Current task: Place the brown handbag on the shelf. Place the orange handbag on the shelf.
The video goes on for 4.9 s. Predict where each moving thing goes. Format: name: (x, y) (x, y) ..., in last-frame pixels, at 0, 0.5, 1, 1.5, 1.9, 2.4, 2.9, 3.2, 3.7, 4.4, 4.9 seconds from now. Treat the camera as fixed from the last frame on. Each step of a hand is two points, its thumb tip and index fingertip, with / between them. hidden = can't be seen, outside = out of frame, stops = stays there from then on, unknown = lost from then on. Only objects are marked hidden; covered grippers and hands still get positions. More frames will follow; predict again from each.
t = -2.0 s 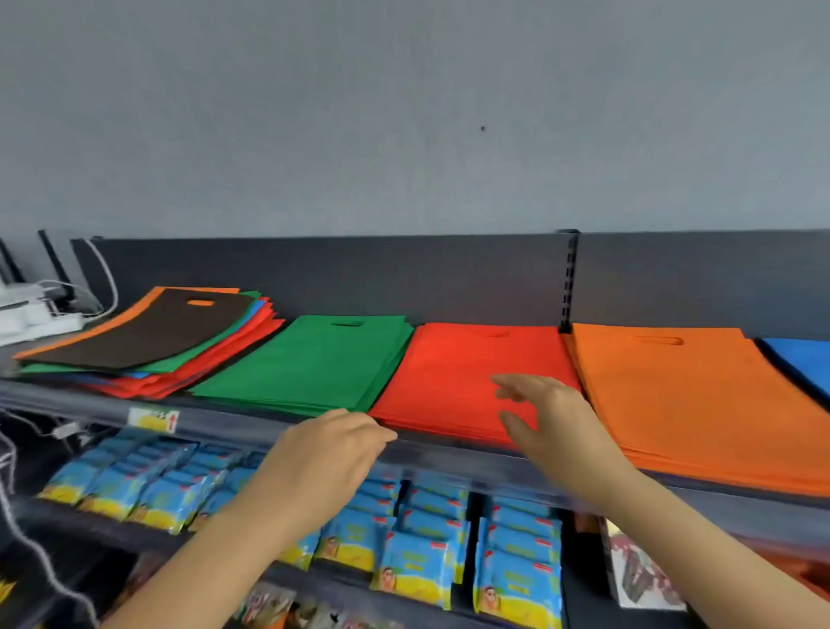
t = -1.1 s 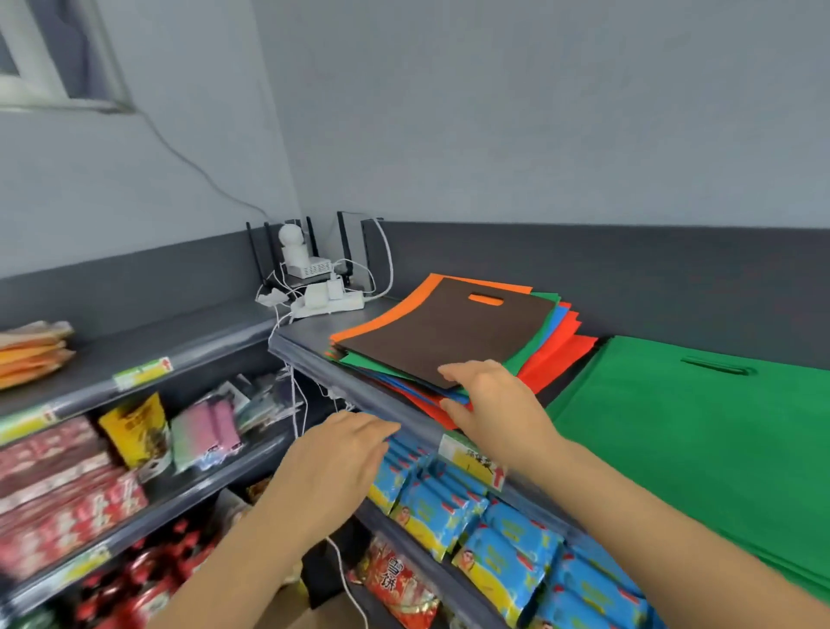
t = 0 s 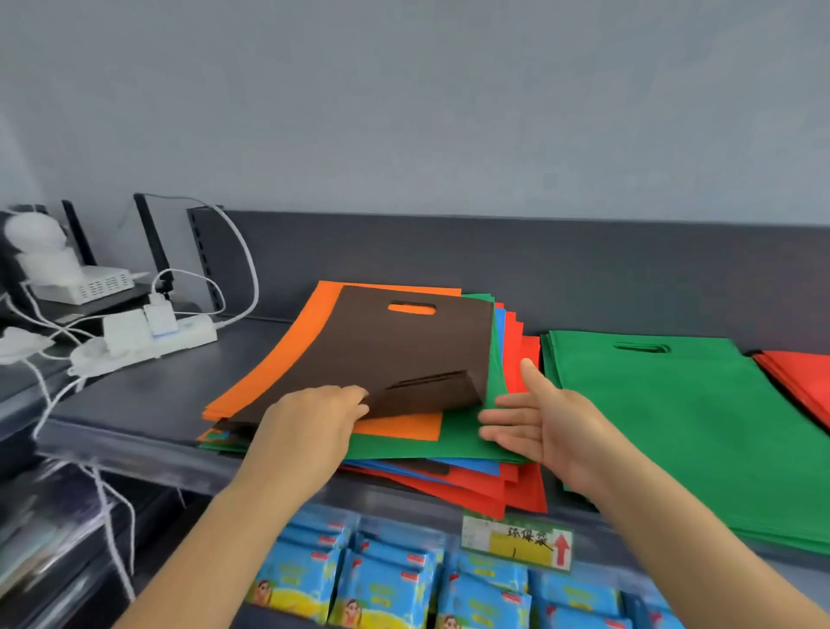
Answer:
brown handbag: (396, 353) (520, 357) outside outside outside outside outside outside outside stops
left hand: (360, 408)/(365, 403) (414, 441)/(459, 411) outside outside outside outside outside unknown
right hand: (516, 363)/(491, 405) (637, 419)/(627, 374) outside outside unknown

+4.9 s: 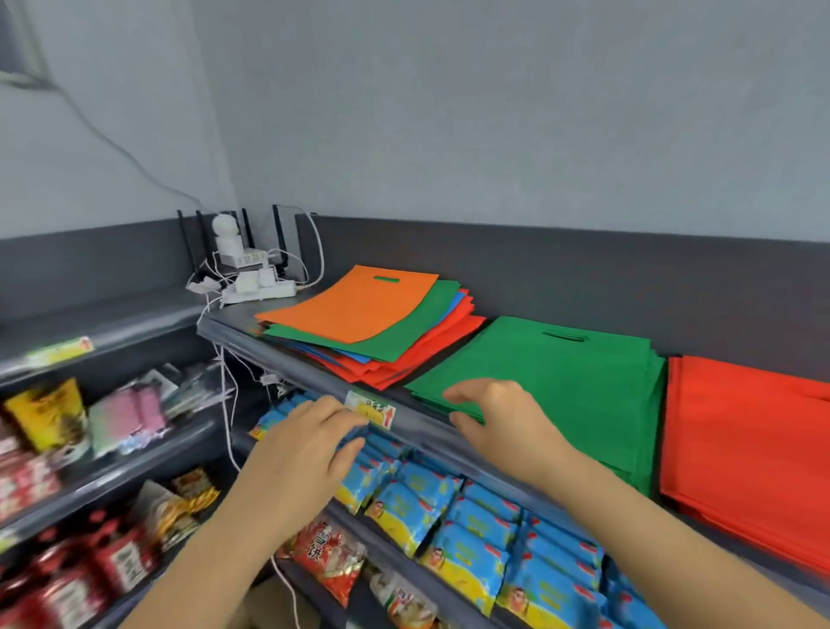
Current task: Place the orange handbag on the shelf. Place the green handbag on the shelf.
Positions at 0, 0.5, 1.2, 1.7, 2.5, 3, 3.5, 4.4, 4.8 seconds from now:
orange handbag: (359, 303) (359, 303) (346, 300) (349, 300) outside outside outside stops
left hand: (367, 436)/(376, 409) (297, 349)/(306, 337) (326, 324)/(330, 326) (326, 325)/(346, 321) (791, 600)/outside outside outside (807, 558)/(758, 539) (396, 392)/(401, 370)
right hand: (453, 412)/(441, 390) (355, 341)/(357, 314) (364, 367)/(386, 333) (397, 297)/(393, 322) outside unknown

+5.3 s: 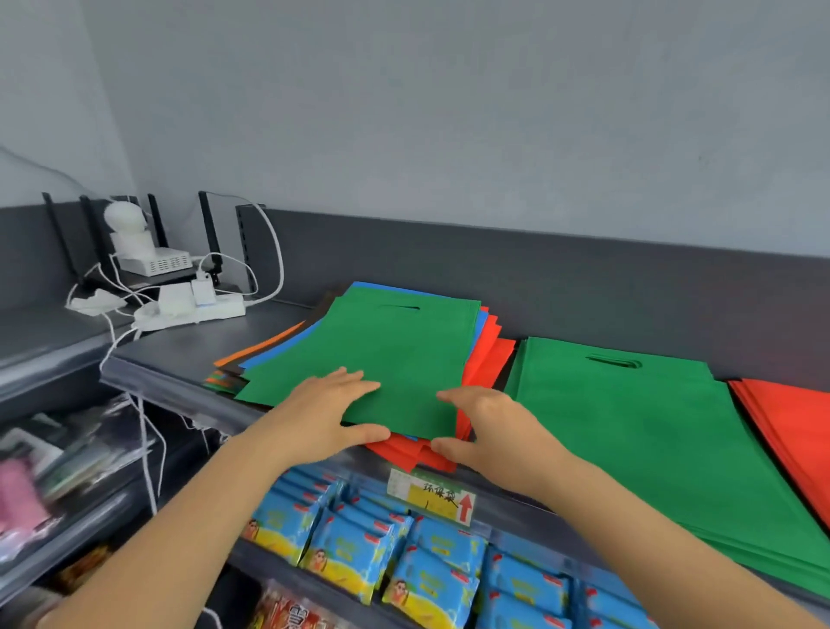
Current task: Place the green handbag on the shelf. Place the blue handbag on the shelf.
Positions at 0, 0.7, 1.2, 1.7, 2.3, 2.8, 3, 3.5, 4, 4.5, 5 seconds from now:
green handbags: (383, 357) (381, 343) (375, 341) (374, 339) (569, 352) (631, 414) (625, 426) stops
blue handbags: (285, 346) (285, 346) (285, 346) (285, 346) (285, 346) (285, 346) (285, 346) (285, 346) (376, 342) (377, 338) (383, 348)
left hand: (394, 434)/(383, 377) (357, 355)/(323, 377) (357, 351)/(327, 383) (354, 366)/(342, 355) (473, 474)/(503, 429) (585, 474)/(584, 446) (628, 497)/(587, 449) (431, 387)/(429, 354) (354, 406)/(368, 372) (344, 382)/(332, 392) (323, 393)/(361, 372)
right hand: (430, 435)/(435, 386) (449, 357)/(447, 363) (432, 373)/(432, 379) (458, 316)/(456, 347) (650, 405)/(690, 344) (734, 518)/(710, 474) (720, 521)/(702, 496) (600, 444)/(605, 428) (398, 409)/(401, 373) (422, 345)/(448, 353) (420, 393)/(419, 371)

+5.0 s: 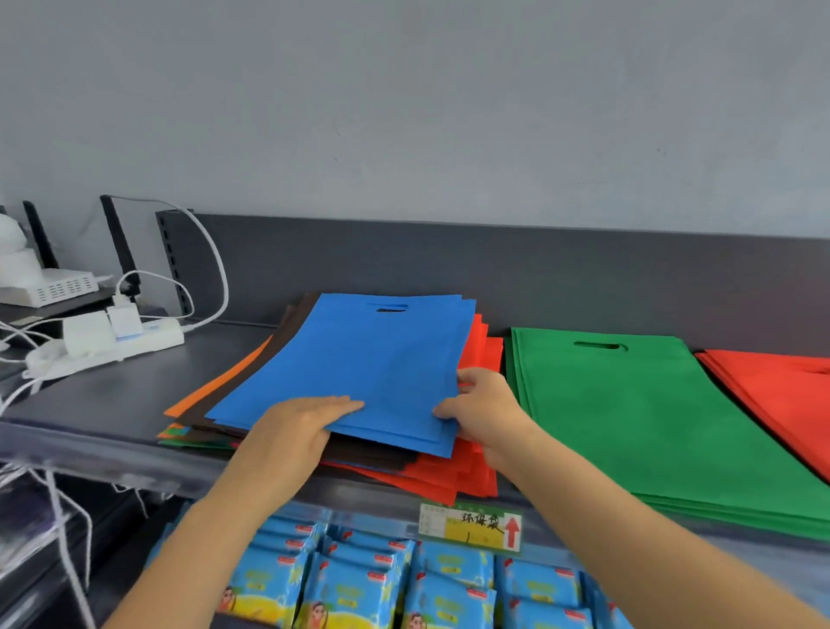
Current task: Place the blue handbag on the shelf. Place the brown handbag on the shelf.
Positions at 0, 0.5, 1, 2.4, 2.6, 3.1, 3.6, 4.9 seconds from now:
blue handbags: (370, 363) (611, 371) outside outside outside outside stops
left hand: (320, 428)/(363, 397) (498, 464)/(513, 410) outside outside outside outside outside (401, 498)/(372, 445)
right hand: (435, 412)/(430, 387) (766, 478)/(788, 440) outside outside outside outside outside (418, 465)/(396, 394)

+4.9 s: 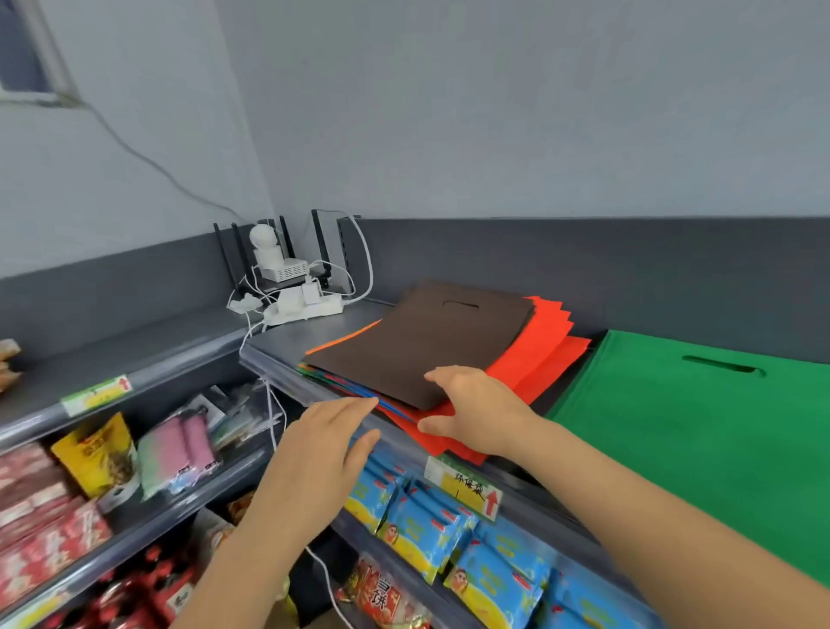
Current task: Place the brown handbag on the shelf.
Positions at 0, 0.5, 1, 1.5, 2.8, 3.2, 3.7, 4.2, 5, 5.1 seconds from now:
brown handbags: (428, 340) (424, 336) (423, 338) (426, 342) (448, 336) (767, 421) hidden hidden hidden hidden
left hand: (380, 429)/(377, 391) (383, 389)/(404, 348) (369, 370)/(400, 367) (375, 333)/(353, 356) (367, 375)/(386, 364) (560, 401)/(553, 328) unknown
right hand: (418, 418)/(424, 364) (428, 368)/(447, 393) (445, 393)/(440, 389) (439, 420)/(492, 362) (466, 383)/(455, 343) outside unknown

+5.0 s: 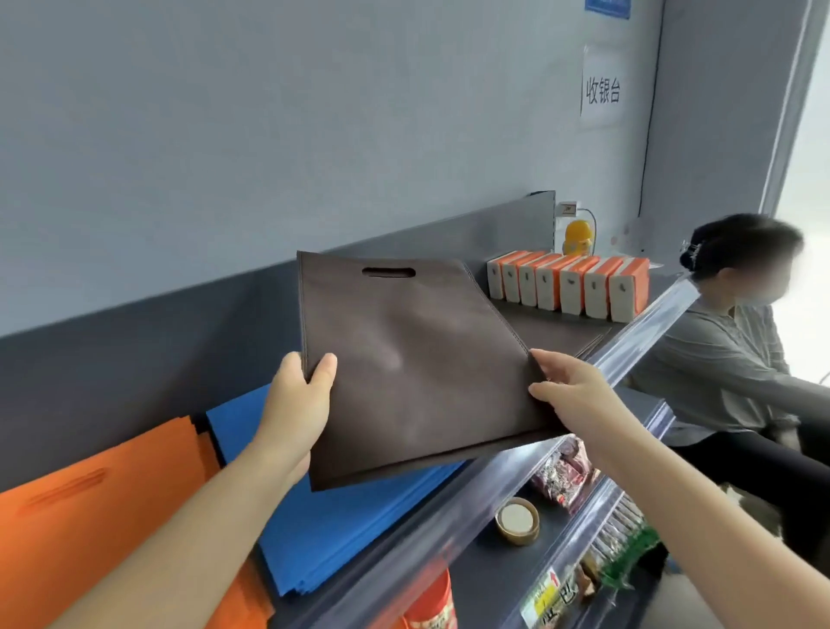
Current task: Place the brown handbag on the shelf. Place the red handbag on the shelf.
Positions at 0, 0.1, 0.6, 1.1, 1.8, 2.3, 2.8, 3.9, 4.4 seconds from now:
brown handbags: (415, 370) (441, 358) (493, 351) (489, 346) (489, 346) hidden hidden hidden hidden
left hand: (327, 349)/(327, 356) (374, 341)/(371, 355) (480, 352)/(453, 342) (487, 359)/(473, 357) outside unknown
right hand: (534, 390)/(520, 351) (557, 360)/(537, 322) (586, 309)/(564, 295) (517, 363)/(512, 348) (225, 562)/(221, 522) unknown

